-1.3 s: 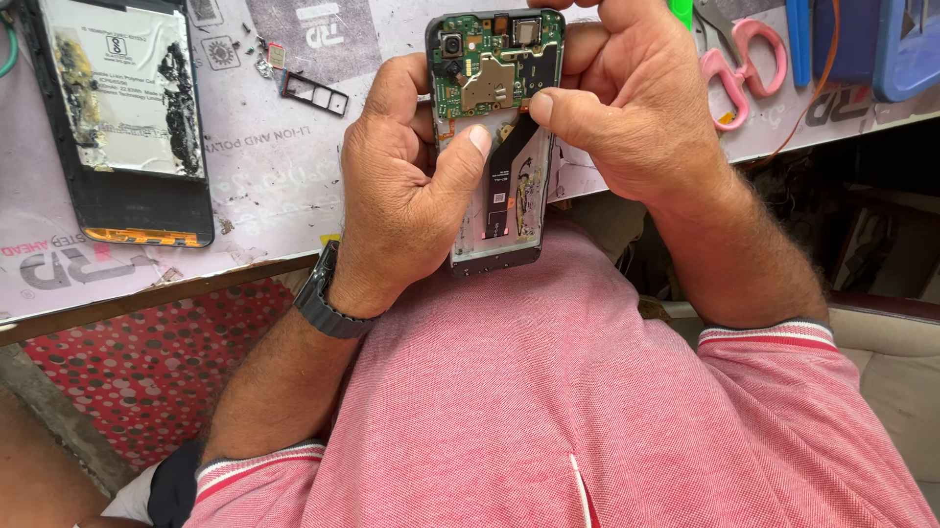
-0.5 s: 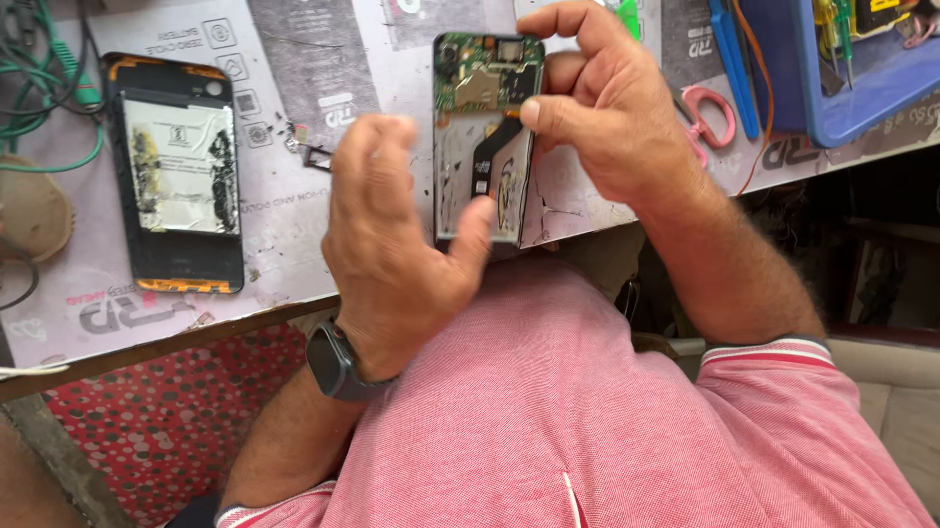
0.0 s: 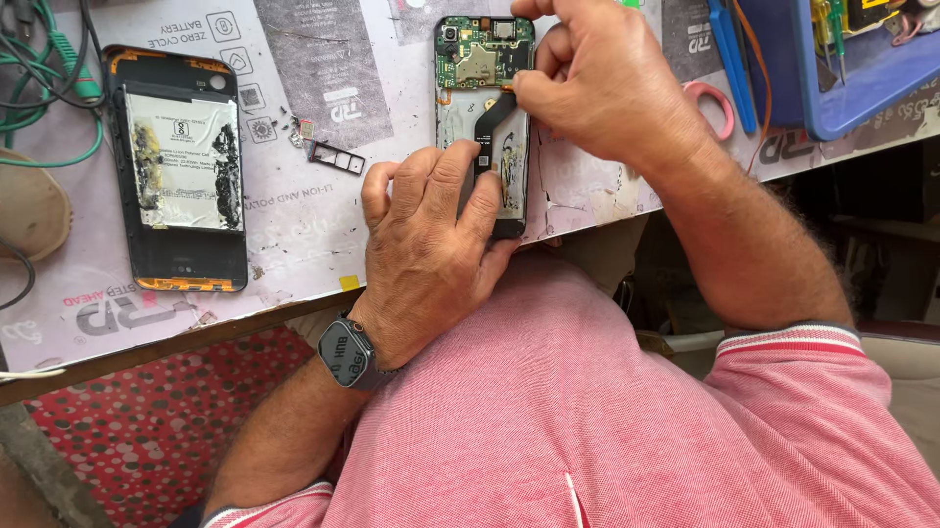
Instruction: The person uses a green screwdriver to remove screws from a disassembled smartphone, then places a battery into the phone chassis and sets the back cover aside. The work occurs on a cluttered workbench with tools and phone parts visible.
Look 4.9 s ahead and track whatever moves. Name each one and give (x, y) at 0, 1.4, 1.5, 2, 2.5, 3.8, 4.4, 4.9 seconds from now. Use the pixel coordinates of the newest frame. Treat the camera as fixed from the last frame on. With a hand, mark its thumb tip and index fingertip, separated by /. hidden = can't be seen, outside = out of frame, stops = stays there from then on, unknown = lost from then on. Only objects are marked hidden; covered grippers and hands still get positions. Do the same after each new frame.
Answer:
lime green screwdriver: hidden (602, 56) (602, 56) (402, 54) (366, 47) outside outside outside
left hand: (512, 245)/(493, 177) (511, 263)/(465, 272) (496, 266)/(450, 278) (437, 263)/(392, 292) (434, 261)/(392, 284) (464, 71)/(444, 37) (471, 54)/(462, 62) (476, 57)/(463, 57)
right hand: (524, 80)/(522, 21) (632, 85)/(631, 43) (642, 71)/(641, 17) (415, 56)/outside (384, 48)/outside outside outside outside

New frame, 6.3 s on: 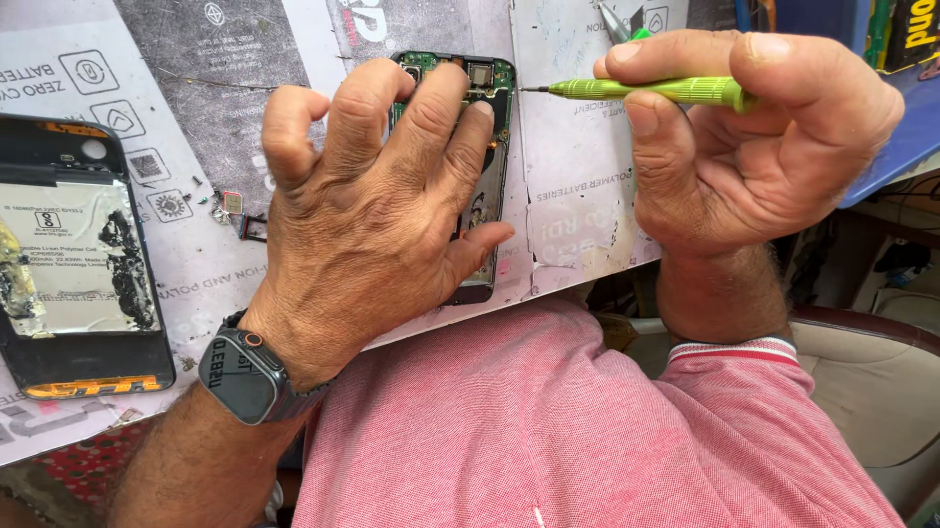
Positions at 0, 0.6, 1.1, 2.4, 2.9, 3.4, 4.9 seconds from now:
lime green screwdriver: (654, 91) (639, 91) (620, 103) (608, 113) (601, 116) (612, 117) (618, 94)
left hand: (492, 234)/(462, 114) (498, 238)/(466, 112) (495, 241)/(472, 117) (502, 238)/(482, 109) (507, 236)/(486, 111) stops
right hand: (639, 107)/(770, 51) (627, 105)/(749, 46) (580, 127)/(689, 58) (593, 126)/(634, 59) (575, 129)/(612, 60) (598, 121)/(627, 58) (632, 120)/(649, 67)

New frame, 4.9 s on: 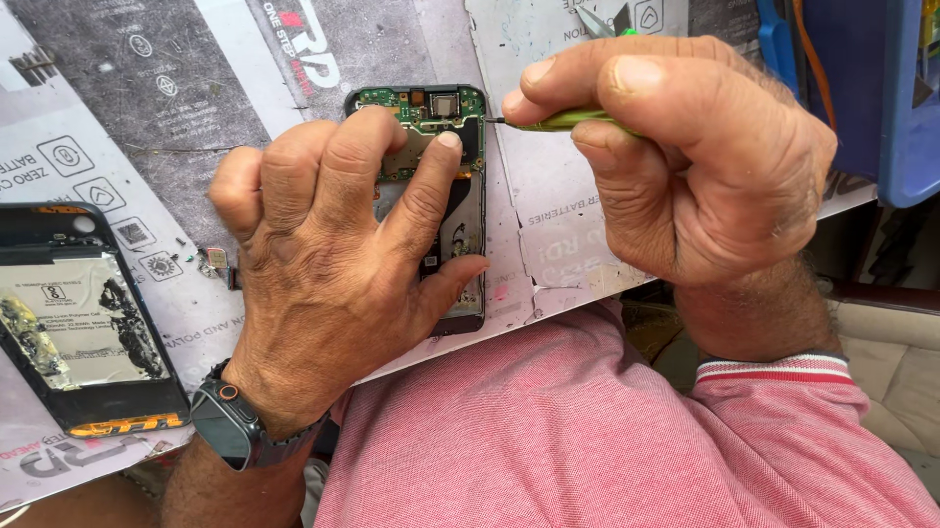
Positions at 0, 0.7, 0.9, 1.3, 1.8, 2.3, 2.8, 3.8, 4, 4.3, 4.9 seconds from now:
lime green screwdriver: (573, 120) (548, 135) (506, 147) (553, 163) (610, 182) (543, 238) (634, 221) (496, 197) (517, 208) (513, 182) (485, 171)
left hand: (486, 266)/(449, 139) (473, 272)/(445, 147) (467, 272)/(446, 144) (467, 272)/(445, 140) (457, 285)/(409, 181) (441, 362)/(370, 311) (431, 367)/(374, 306) (417, 346)/(357, 265) (418, 343)/(361, 260) (417, 348)/(371, 260) (414, 345)/(371, 264)
right hand: (591, 149)/(606, 89) (544, 153)/(573, 93) (520, 155)/(532, 113) (520, 149)/(538, 123) (578, 229)/(667, 178) (567, 251)/(580, 264) (636, 221)/(647, 247) (514, 193)/(511, 198) (500, 219)/(530, 197) (479, 196)/(531, 139) (488, 181)/(551, 97)

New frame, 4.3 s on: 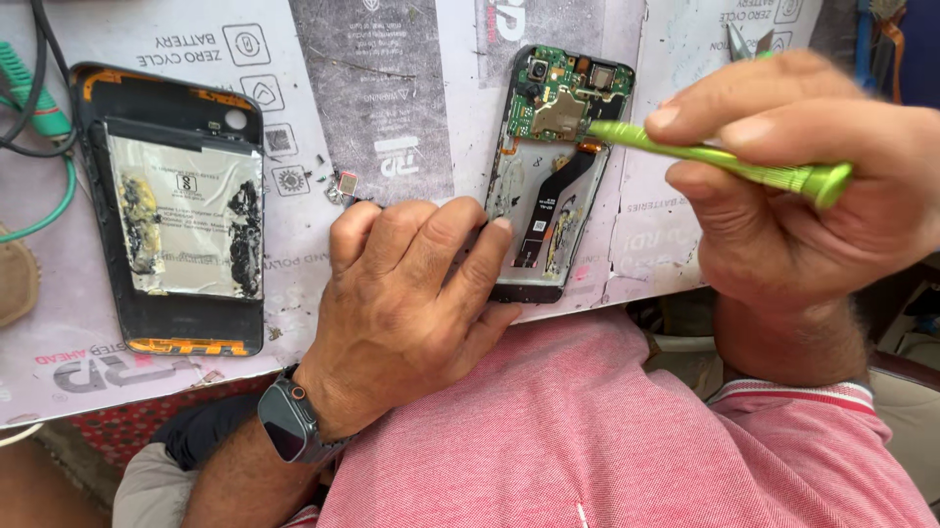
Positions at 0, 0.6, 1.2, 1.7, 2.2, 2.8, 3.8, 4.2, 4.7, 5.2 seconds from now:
lime green screwdriver: (712, 157) (696, 143) (758, 116) (709, 125) (708, 125) (694, 124) (678, 120) (696, 131) (664, 132) (686, 120)
left hand: (515, 315)/(503, 223) (511, 312)/(499, 228) (510, 310)/(495, 230) (507, 310)/(495, 229) (510, 309)/(498, 225) (510, 312)/(498, 229) (508, 335)/(481, 321) (504, 321)/(480, 301) (502, 310)/(478, 281) (499, 312)/(473, 278)
right hand: (662, 169)/(752, 120) (673, 157)/(814, 83) (710, 135)/(872, 48) (678, 140)/(799, 54) (677, 142)/(816, 68) (667, 134)/(798, 55) (622, 147)/(712, 79) (630, 146)/(728, 72) (642, 138)/(742, 64) (661, 127)/(776, 49)

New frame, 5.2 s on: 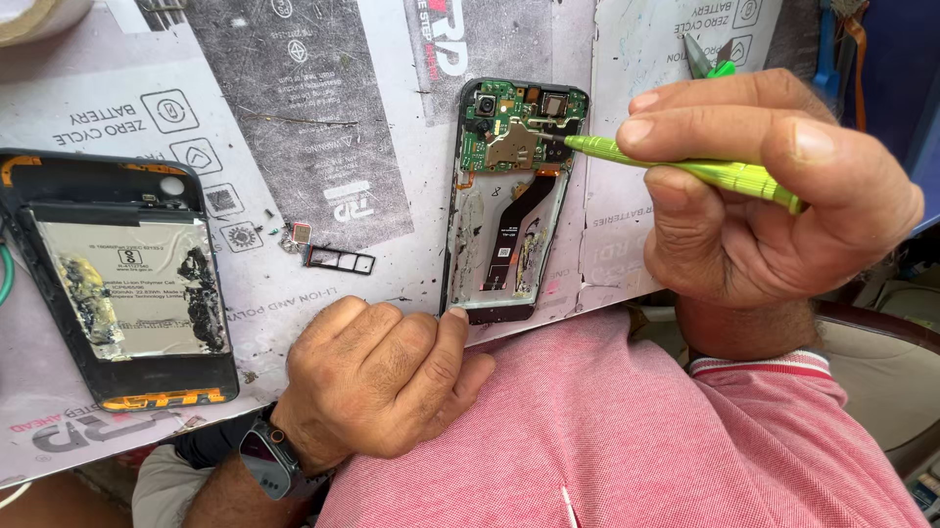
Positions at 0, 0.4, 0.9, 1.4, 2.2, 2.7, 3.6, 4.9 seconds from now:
lime green screwdriver: (681, 167) (706, 165) (674, 174) (635, 162) (586, 182) (719, 139) (382, 199) (555, 319)
left hand: (486, 347)/(457, 316) (483, 341)/(458, 313) (486, 351)/(456, 321) (485, 360)/(456, 331) (482, 361)/(452, 330) (494, 340)/(463, 330) (476, 348)/(466, 341) (403, 280)/(373, 276)
right hand: (653, 167)/(786, 99) (676, 165)/(799, 97) (651, 184)/(783, 120) (617, 175)/(702, 137) (593, 207)/(665, 180) (673, 168)/(781, 103) (390, 209)/(416, 156) (555, 330)/(645, 285)

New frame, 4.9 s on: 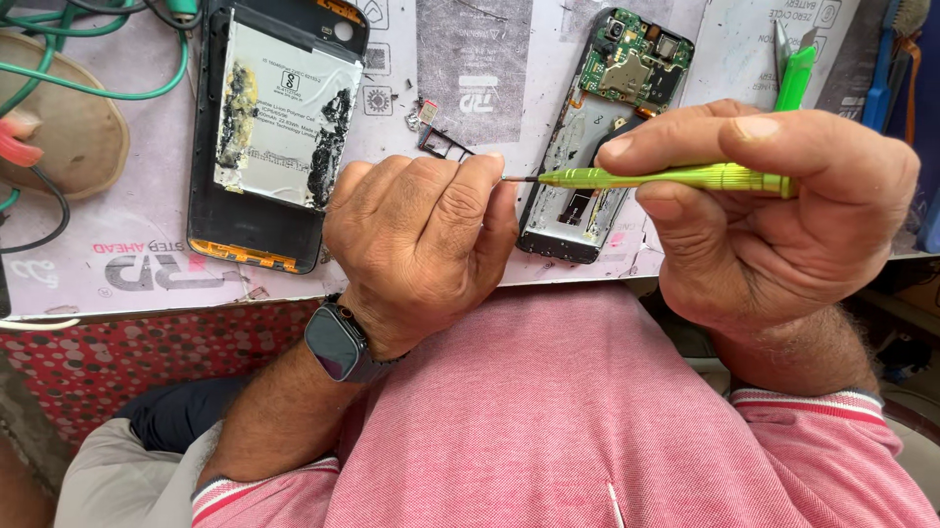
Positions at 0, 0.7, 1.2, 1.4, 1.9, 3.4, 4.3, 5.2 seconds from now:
open smartphone chassis with green circuit board: (605, 136) (605, 136) (605, 136) (605, 136) (605, 136) (625, 141) (623, 143) (633, 143)
lime green screwdriver: (661, 179) (671, 182) (733, 152) (794, 99) (779, 75) (754, 63) (735, 60) (726, 51)
left hand: (508, 177)/(493, 157) (507, 186)/(505, 168) (520, 190)/(499, 160) (548, 225)/(517, 166) (612, 186)/(614, 61) (607, 186)/(601, 70) (602, 185)/(601, 70) (603, 178)/(605, 67)
right hand: (652, 201)/(754, 124) (661, 200)/(764, 124) (718, 163)/(839, 85) (782, 117)/(932, 45) (774, 91)/(920, 19) (740, 101)/(863, 23) (711, 100)/(825, 15) (718, 98)/(794, 10)

